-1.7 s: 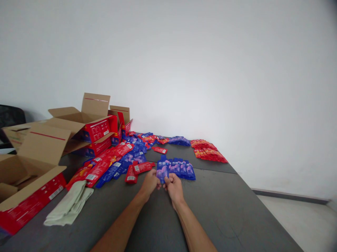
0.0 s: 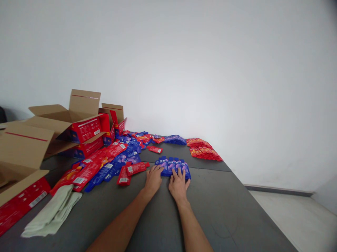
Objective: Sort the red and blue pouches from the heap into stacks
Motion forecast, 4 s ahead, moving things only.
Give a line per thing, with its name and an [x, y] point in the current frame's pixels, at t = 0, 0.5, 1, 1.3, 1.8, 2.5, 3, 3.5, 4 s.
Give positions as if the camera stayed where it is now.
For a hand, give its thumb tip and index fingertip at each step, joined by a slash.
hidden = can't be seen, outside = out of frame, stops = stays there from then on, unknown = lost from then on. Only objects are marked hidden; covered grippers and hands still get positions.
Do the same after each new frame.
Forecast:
blue pouch: [99, 176] [99, 176] [99, 176] [103, 172] [116, 166] [159, 174] [159, 177] [157, 182] [173, 168]
left hand: [159, 174]/[165, 168] [151, 177]/[156, 167] [120, 177]/[121, 167] [100, 183]/[101, 173] [115, 174]/[118, 167] [149, 174]/[148, 172] [149, 171]/[149, 174] [150, 170]/[150, 174] [173, 175]/[171, 171]
right hand: [174, 178]/[173, 169] [170, 177]/[168, 167] [136, 183]/[133, 172] [124, 185]/[121, 176] [138, 179]/[141, 167] [165, 173]/[165, 173] [167, 174]/[170, 180] [165, 179]/[167, 186] [176, 172]/[175, 175]

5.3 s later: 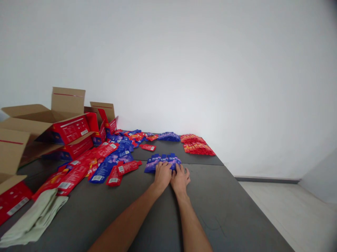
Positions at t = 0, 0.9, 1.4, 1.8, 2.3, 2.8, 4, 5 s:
blue pouch: hidden [102, 165] [95, 171] [105, 170] [137, 165] [145, 161] [142, 179] [148, 173]
left hand: [170, 170]/[173, 166] [102, 176]/[105, 171] [91, 178]/[91, 170] [109, 175]/[113, 171] [132, 183]/[140, 170] [146, 172]/[145, 171] [143, 170]/[144, 170] [146, 173]/[144, 170]
right hand: [175, 172]/[176, 163] [115, 181]/[112, 170] [111, 183]/[108, 174] [116, 170]/[111, 177] [139, 168]/[138, 173] [148, 171]/[149, 170] [145, 176]/[147, 181] [153, 173]/[153, 176]

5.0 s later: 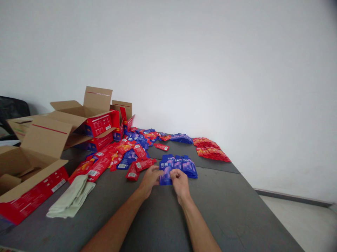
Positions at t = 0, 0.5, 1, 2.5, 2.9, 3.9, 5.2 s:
blue pouch: [166, 172] [178, 163] [183, 165] [179, 164] [179, 164] [179, 164] hidden
blue pouch: [127, 160] [127, 160] [127, 160] [127, 160] [127, 160] [129, 157] [160, 169]
red pouch: [133, 172] [133, 172] [133, 172] [133, 172] [132, 175] [129, 182] [125, 183]
red pouch: [145, 164] [145, 164] [145, 164] hidden hidden [136, 171] [139, 173]
left hand: [165, 171]/[162, 169] [174, 168]/[176, 162] [179, 166]/[183, 163] [152, 165]/[153, 161] [138, 165]/[139, 167] [127, 161]/[127, 159] [157, 160]/[156, 166]
right hand: [171, 172]/[170, 175] [192, 171]/[190, 164] [191, 174]/[188, 166] [158, 169]/[156, 161] [141, 176]/[139, 165] [142, 176]/[135, 171] [163, 171]/[165, 175]

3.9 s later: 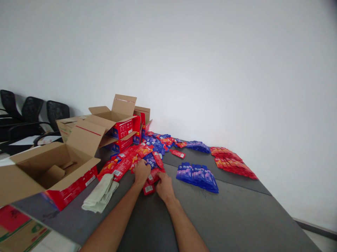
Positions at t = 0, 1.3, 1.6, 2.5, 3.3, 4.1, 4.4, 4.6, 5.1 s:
blue pouch: [148, 162] [180, 178] [180, 182] [187, 172] [194, 174] [193, 174] [190, 172] stops
left hand: [147, 165]/[147, 164] [178, 169]/[177, 174] [179, 174]/[175, 180] [183, 179]/[180, 172] [189, 174]/[193, 171] [187, 176]/[193, 171] [180, 175]/[184, 169] [170, 175]/[173, 170] [152, 165]/[155, 158]
right hand: [161, 182]/[154, 176] [184, 180]/[185, 185] [185, 179]/[186, 186] [199, 177]/[194, 176] [204, 185]/[202, 175] [205, 184]/[203, 175] [195, 180]/[193, 171] [180, 179]/[177, 170] [161, 179]/[160, 170]

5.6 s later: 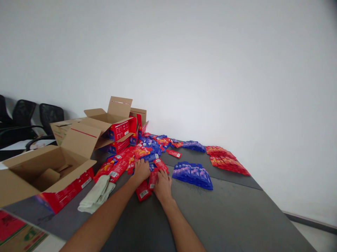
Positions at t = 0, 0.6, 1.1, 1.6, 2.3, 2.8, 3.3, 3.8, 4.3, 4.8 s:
blue pouch: [147, 163] [152, 162] [171, 173] [173, 176] [178, 176] [180, 180] [190, 168] [192, 171] [192, 171] [188, 172]
left hand: [149, 167]/[147, 164] [151, 164]/[152, 161] [173, 171]/[174, 170] [176, 172]/[176, 174] [181, 184]/[179, 186] [182, 183]/[180, 184] [187, 172]/[187, 168] [190, 172]/[191, 168] [189, 172]/[191, 172] [161, 170]/[162, 168]
right hand: [158, 180]/[156, 172] [162, 180]/[159, 174] [175, 180]/[175, 183] [178, 183]/[180, 187] [183, 179]/[182, 185] [185, 178]/[184, 183] [194, 179]/[194, 171] [197, 180]/[195, 173] [196, 180]/[194, 174] [176, 179]/[173, 172]

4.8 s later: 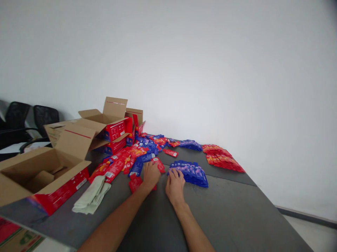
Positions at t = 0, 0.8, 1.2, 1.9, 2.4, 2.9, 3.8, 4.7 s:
blue pouch: [137, 167] [138, 164] [159, 170] [184, 170] [193, 167] [191, 169] [185, 169] [185, 169]
red pouch: [171, 153] [171, 153] [171, 153] [171, 153] [171, 153] [171, 153] [171, 152] [162, 155]
left hand: [156, 169]/[157, 167] [140, 166]/[141, 163] [156, 171]/[157, 167] [183, 167]/[179, 163] [195, 175]/[196, 167] [195, 176]/[195, 169] [179, 158]/[179, 154] [169, 159]/[168, 158]
right hand: [171, 178]/[168, 171] [153, 186]/[148, 183] [164, 173]/[161, 174] [188, 175]/[188, 173] [200, 176]/[199, 169] [198, 179]/[197, 171] [183, 160]/[183, 156] [182, 165]/[181, 161]

